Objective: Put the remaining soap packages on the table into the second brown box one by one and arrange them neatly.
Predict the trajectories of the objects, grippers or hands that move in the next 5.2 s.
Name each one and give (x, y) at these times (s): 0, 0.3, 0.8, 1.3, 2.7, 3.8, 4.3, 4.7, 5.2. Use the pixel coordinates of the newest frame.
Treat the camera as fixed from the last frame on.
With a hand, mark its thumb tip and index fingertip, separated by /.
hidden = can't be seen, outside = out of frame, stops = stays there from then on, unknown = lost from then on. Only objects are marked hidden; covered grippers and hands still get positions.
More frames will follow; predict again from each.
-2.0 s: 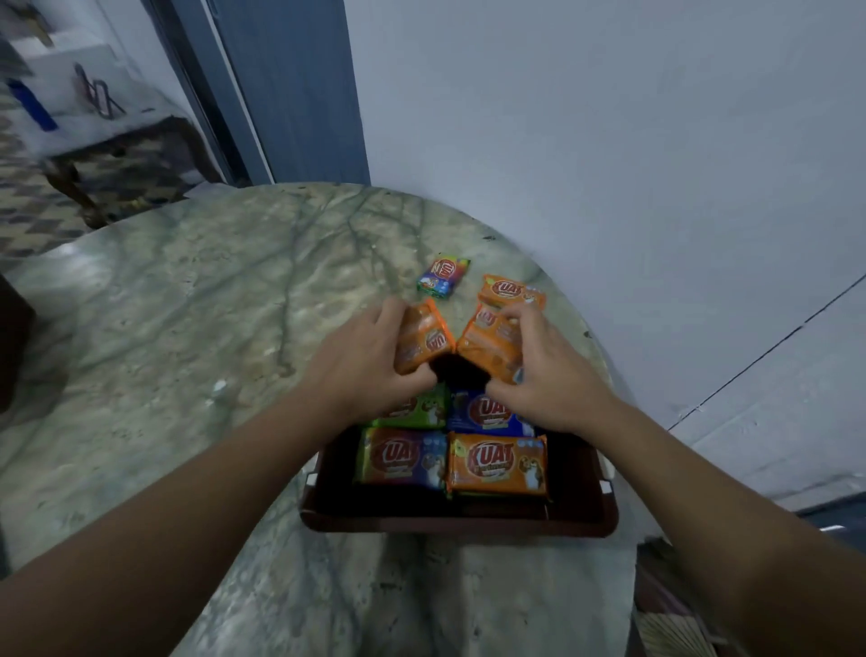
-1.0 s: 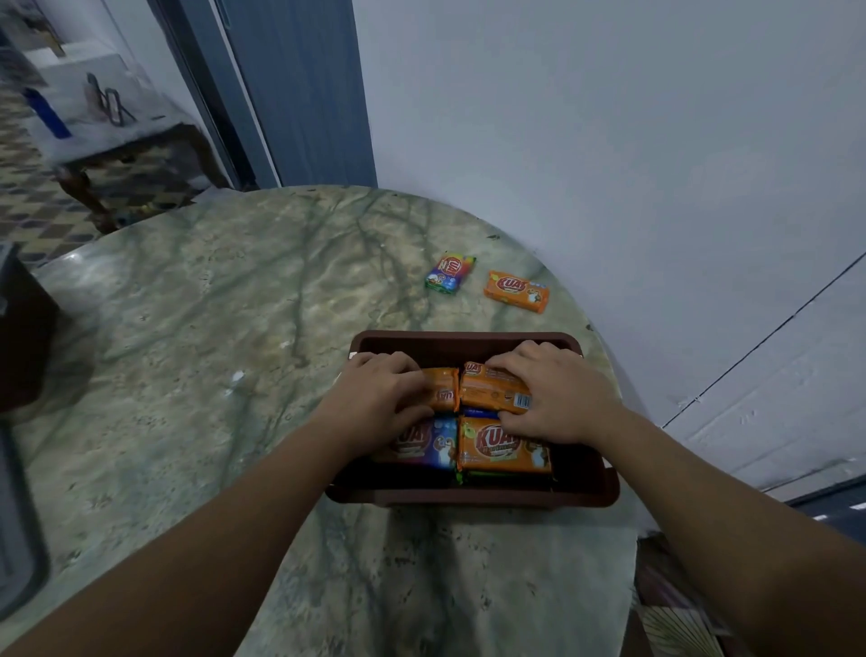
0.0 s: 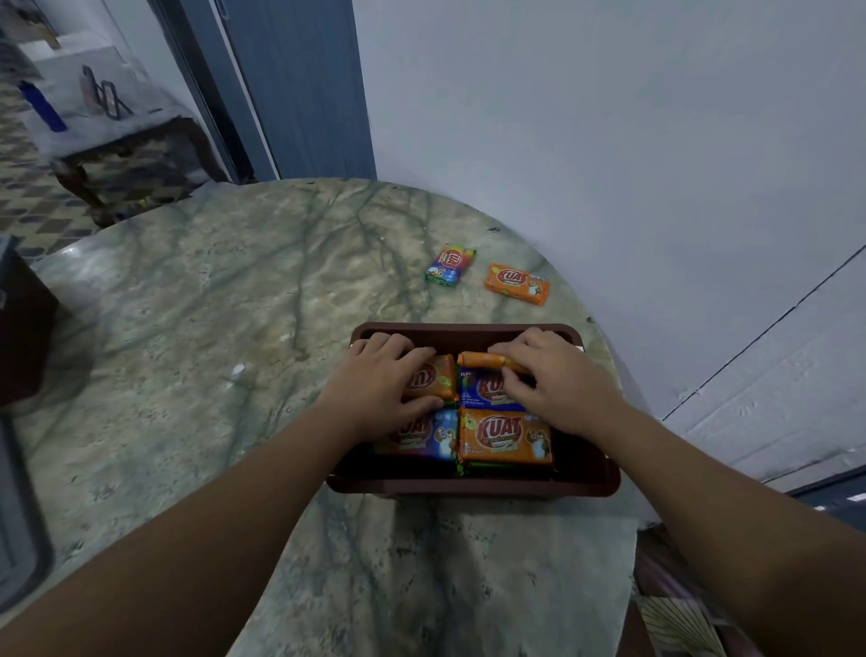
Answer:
orange soap package: (429, 377) (432, 377) (429, 379) (411, 318) (434, 353) stops
orange soap package: (490, 362) (498, 372) (492, 378) (492, 378) (514, 345) stops
rainbow soap package: (451, 264) (451, 264) (451, 264) (451, 264) (451, 264) (469, 243) (459, 257) (455, 252) (451, 269)
orange soap package: (517, 283) (517, 283) (517, 283) (517, 283) (517, 283) (501, 271) (499, 279) (500, 248) (517, 275)
left hand: (441, 398)/(429, 346) (438, 397)/(429, 350) (442, 393)/(429, 346) (431, 320)/(411, 299) (419, 353)/(398, 317) (477, 241)/(456, 263) (463, 274)/(438, 253) (469, 259)/(432, 244) (469, 287)/(433, 257)
right hand: (502, 369)/(491, 348) (517, 349)/(502, 348) (487, 394)/(482, 348) (487, 396)/(484, 349) (520, 346)/(525, 325) (498, 252)/(511, 274) (504, 296)/(510, 266) (490, 267)/(507, 239) (504, 305)/(513, 255)

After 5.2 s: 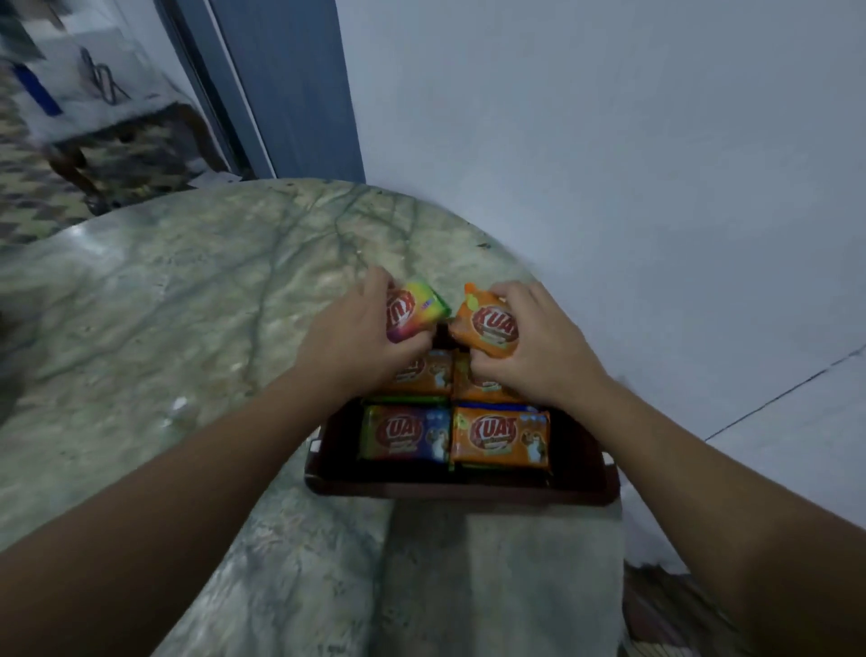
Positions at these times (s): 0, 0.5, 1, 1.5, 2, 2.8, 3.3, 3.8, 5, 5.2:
rainbow soap package: (413, 309) (426, 408) (421, 372) (413, 405) (421, 412) outside stops
orange soap package: (489, 322) (497, 419) (496, 417) (494, 413) (492, 413) outside stops
brown plastic soap box: (461, 427) (461, 427) (461, 427) (461, 427) (461, 427) (466, 407) (465, 408) (436, 447) outside outside
left hand: (431, 333)/(391, 295) (438, 443)/(424, 372) (434, 377)/(403, 371) (400, 428)/(396, 375) (416, 448)/(415, 388) (377, 364)/(337, 352) (358, 359)/(343, 356) (315, 404)/(307, 383) outside outside
right hand: (472, 357)/(487, 295) (486, 462)/(481, 380) (486, 465)/(479, 383) (485, 463)/(479, 380) (481, 461)/(469, 385) (556, 375)/(579, 364) (562, 373)/(574, 362) (539, 409)/(547, 401) outside outside

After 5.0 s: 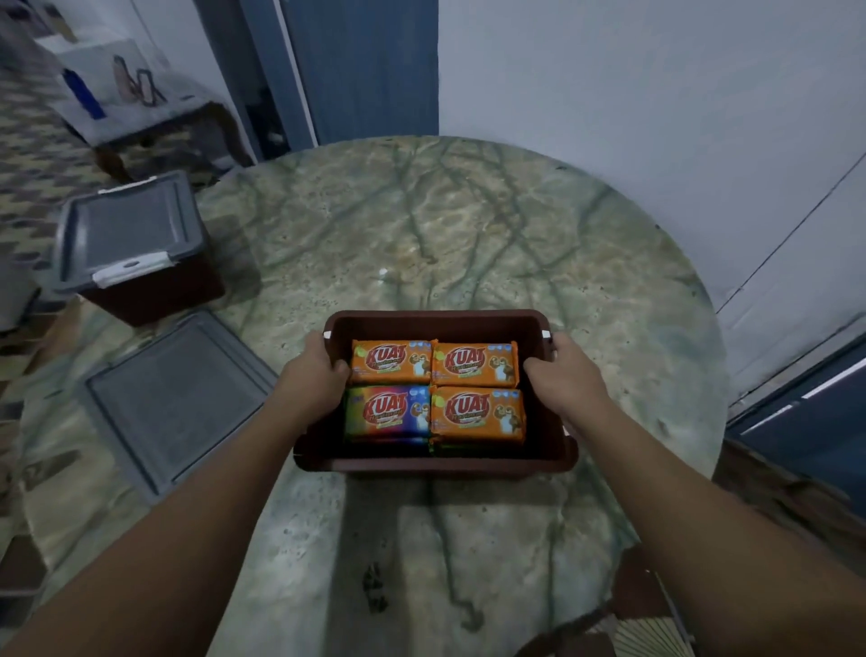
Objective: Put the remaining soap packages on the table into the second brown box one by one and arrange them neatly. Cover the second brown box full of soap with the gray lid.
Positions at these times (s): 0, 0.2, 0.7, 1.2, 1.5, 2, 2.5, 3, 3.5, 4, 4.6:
brown plastic soap box: (436, 396) (419, 411) (338, 438) (333, 447) stops
gray plastic lid: (183, 404) (183, 404) (183, 404) (183, 404) (183, 404) (231, 403) (205, 400) (230, 360) (352, 406) (371, 414) (382, 420)
left hand: (340, 360)/(327, 354) (329, 366)/(317, 358) (274, 372)/(263, 363) (219, 324)/(233, 351) (155, 344)/(142, 348) (155, 360)/(142, 350) (127, 345)/(120, 337) (114, 331)/(134, 335) (243, 371)/(218, 371) (270, 375)/(234, 367) (270, 355)/(243, 366)
right hand: (529, 358)/(528, 345) (518, 376)/(519, 368) (452, 418)/(461, 405) (423, 403)/(459, 383) (146, 355)/(155, 341) (185, 419)/(257, 406) (164, 405)/(237, 375) (211, 333)/(290, 298) (370, 386)/(457, 378) (406, 400)/(482, 401) (401, 406)/(489, 391)

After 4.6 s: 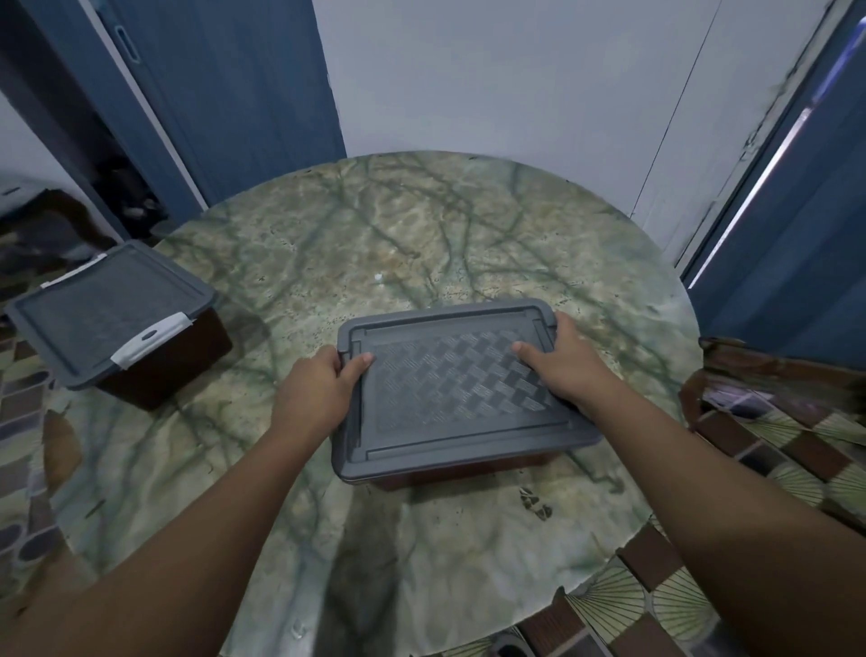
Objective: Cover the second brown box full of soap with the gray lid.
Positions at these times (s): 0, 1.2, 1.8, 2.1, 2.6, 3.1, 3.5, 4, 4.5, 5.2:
brown plastic soap box: (464, 474) (464, 474) (464, 474) (376, 490) (373, 482) (383, 461) (415, 375) (437, 314) (429, 299) (429, 299)
gray plastic lid: (457, 386) (376, 401) (375, 401) (376, 403) (388, 374) (397, 357) (422, 288) (442, 236) (434, 230) (434, 230)
left hand: (369, 349)/(339, 374) (304, 387)/(251, 367) (319, 379)/(270, 359) (370, 332)/(350, 338) (322, 342)/(314, 369) (331, 327)/(330, 353) (364, 265)/(363, 294) (390, 219)/(387, 242) (363, 222)/(348, 226) (73, 331)/(22, 346)
right hand: (508, 339)/(548, 316) (430, 359)/(482, 335) (474, 348)/(478, 392) (474, 347)/(476, 387) (440, 350)/(466, 365) (458, 336)/(466, 355) (475, 266)/(480, 284) (487, 215)/(491, 233) (467, 223)/(492, 205) (203, 281)/(215, 284)

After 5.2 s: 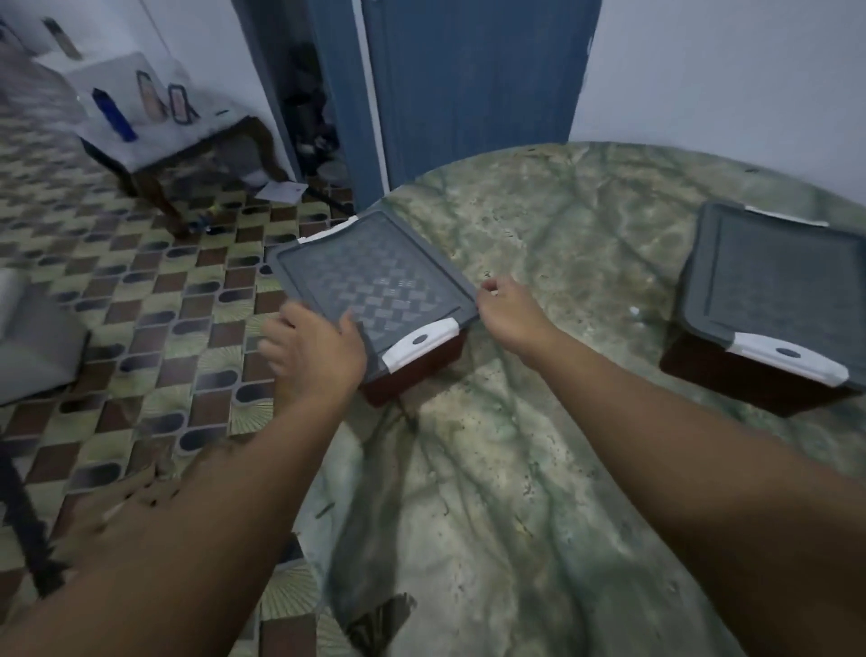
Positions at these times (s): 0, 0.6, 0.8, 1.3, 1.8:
closed brown box with gray lid: (375, 291) (398, 292) (442, 296) (551, 296) (576, 252)
left hand: (347, 313)/(297, 317) (348, 305)/(331, 322) (392, 301)/(374, 318) (501, 280)/(480, 295) (531, 230)/(514, 241)
right hand: (480, 285)/(480, 287) (483, 296)/(489, 315) (527, 315)/(529, 329) (628, 345)/(627, 371) (637, 286)/(634, 309)

